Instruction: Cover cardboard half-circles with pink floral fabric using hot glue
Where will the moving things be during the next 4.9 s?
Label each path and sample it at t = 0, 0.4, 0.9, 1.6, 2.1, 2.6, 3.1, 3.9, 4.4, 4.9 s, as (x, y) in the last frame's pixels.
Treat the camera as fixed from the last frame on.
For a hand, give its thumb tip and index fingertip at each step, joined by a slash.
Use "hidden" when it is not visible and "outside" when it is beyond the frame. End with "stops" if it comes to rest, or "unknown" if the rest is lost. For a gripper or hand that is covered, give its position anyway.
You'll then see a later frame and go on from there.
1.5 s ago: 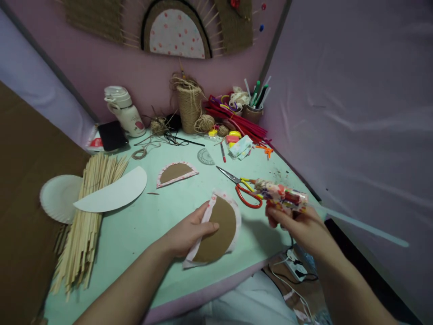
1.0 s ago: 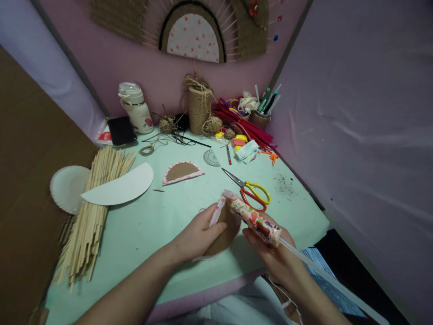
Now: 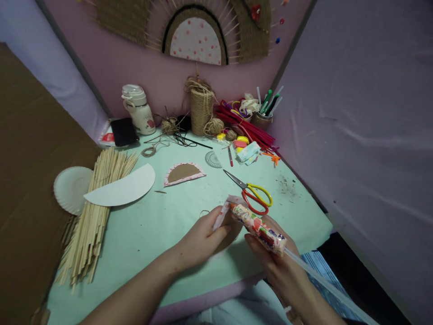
large fabric-edged cardboard half-circle: (228, 226) (228, 226) (228, 226) (228, 224) (227, 223) (227, 223) (226, 222) (219, 219) (231, 230) (234, 241)
patterned hot glue gun: (259, 230) (260, 230) (261, 229) (264, 228) (265, 229) (267, 230) (266, 229) (292, 209) (294, 193) (297, 196)
left hand: (230, 225)/(238, 218) (230, 225)/(238, 216) (230, 224)/(239, 212) (231, 223)/(236, 213) (230, 222)/(234, 213) (230, 221)/(232, 210) (230, 217)/(232, 209) (220, 206)/(217, 193) (228, 224)/(232, 210) (234, 233)/(240, 218)
right hand: (248, 231)/(252, 242) (248, 232)/(253, 243) (250, 231)/(248, 230) (255, 230)/(259, 241) unknown

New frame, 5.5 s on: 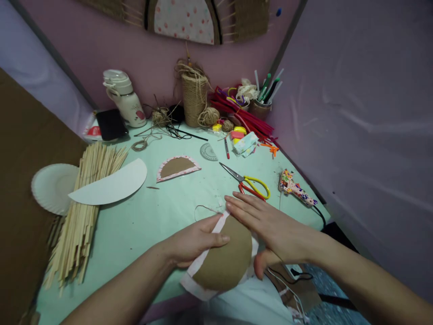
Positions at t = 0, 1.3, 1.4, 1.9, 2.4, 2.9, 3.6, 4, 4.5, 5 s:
large fabric-edged cardboard half-circle: (225, 254) (224, 231) (223, 230) (225, 233) (226, 233) (224, 231) (221, 227) (220, 223) (218, 224) (221, 217)
left hand: (232, 237)/(242, 220) (227, 219)/(230, 208) (227, 218)/(230, 208) (227, 222)/(229, 217) (227, 226)/(230, 223) (226, 224)/(231, 218) (224, 218)/(225, 214) (223, 213)/(225, 204) (219, 213)/(223, 201) (221, 216)/(225, 196)
right hand: (256, 284)/(225, 207) (234, 202)/(236, 211) (233, 203)/(235, 211) (228, 201)/(233, 211) (229, 193)/(229, 206) (227, 200)/(226, 206) (231, 200)/(233, 209) (233, 198)/(235, 210) (243, 188)/(241, 189) (218, 201)/(222, 194)

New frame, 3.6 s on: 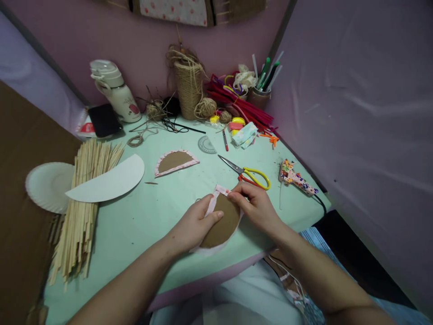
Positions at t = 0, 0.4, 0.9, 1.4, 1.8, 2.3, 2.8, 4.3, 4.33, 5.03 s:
large fabric-edged cardboard half-circle: (221, 219) (220, 215) (218, 216) (220, 209) (216, 218) (216, 211) (218, 212) (214, 224) (216, 224) (210, 215)
left hand: (223, 210)/(225, 206) (222, 205)/(224, 196) (218, 205)/(222, 194) (220, 208)/(224, 188) (216, 205)/(218, 186) (215, 212)/(212, 179) (217, 208)/(219, 192) (210, 208)/(219, 193) (211, 207)/(219, 193) (216, 200)/(217, 179)
right hand: (230, 192)/(232, 201) (232, 190)/(234, 201) (242, 180)/(240, 180) (216, 194)/(220, 186) (281, 178)/(283, 173) (293, 181)/(294, 170) (264, 178)/(257, 174) (226, 174)/(211, 180) (223, 175)/(208, 180) (214, 186)/(201, 184)

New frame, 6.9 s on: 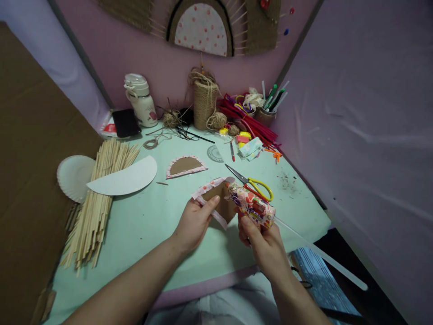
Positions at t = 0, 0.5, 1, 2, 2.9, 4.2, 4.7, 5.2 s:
large fabric-edged cardboard half-circle: (218, 200) (219, 202) (219, 201) (222, 201) (219, 198) (218, 194) (218, 194) (215, 191)
patterned hot glue gun: (266, 202) (252, 205) (252, 206) (255, 204) (258, 205) (258, 206) (259, 208) hidden
left hand: (223, 194)/(225, 182) (225, 197)/(227, 183) (224, 197)/(226, 183) (229, 196)/(229, 183) (224, 193)/(223, 184) (218, 190)/(220, 180) (219, 189)/(216, 178) (209, 181)/(209, 168)

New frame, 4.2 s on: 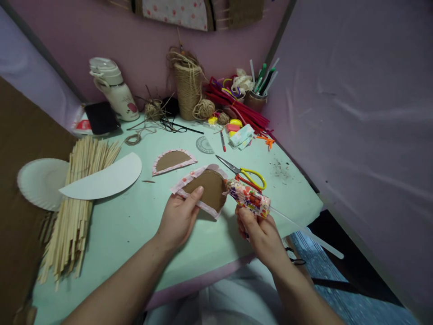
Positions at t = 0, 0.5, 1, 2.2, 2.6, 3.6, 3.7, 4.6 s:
large fabric-edged cardboard half-circle: (205, 190) (205, 189) (202, 186) (227, 221) (219, 217) (224, 215) (224, 219) (212, 206)
patterned hot glue gun: (249, 198) (250, 199) hidden (288, 181) stops
left hand: (204, 186)/(206, 174) (205, 184)/(202, 172) (193, 177)/(194, 162) (222, 209)/(229, 200) (222, 202)/(225, 195) (218, 198)/(220, 190) (218, 198)/(220, 191) (212, 191)/(212, 184)

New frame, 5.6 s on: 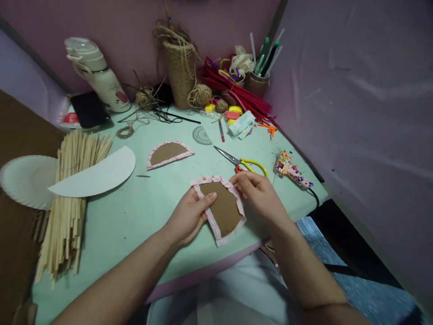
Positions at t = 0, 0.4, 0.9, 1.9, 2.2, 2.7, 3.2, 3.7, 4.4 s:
large fabric-edged cardboard half-circle: (222, 207) (219, 208) (220, 203) (222, 214) (221, 210) (218, 198) (213, 193) stops
patterned hot glue gun: (292, 171) (292, 171) (292, 171) (292, 171) (292, 171) (292, 171) (272, 179) (248, 189) (244, 188)
left hand: (221, 191)/(220, 185) (221, 191)/(220, 184) (215, 187)/(215, 180) (224, 205)/(224, 203) (222, 200)/(223, 197) (215, 195)/(216, 185) (208, 192)/(211, 178) (214, 194)/(215, 179) (216, 195)/(218, 179)
right hand: (230, 179)/(231, 190) (223, 177)/(229, 188) (239, 165)/(227, 180) (233, 195)/(226, 189) (231, 189)/(221, 189) (301, 165)/(297, 159) unknown

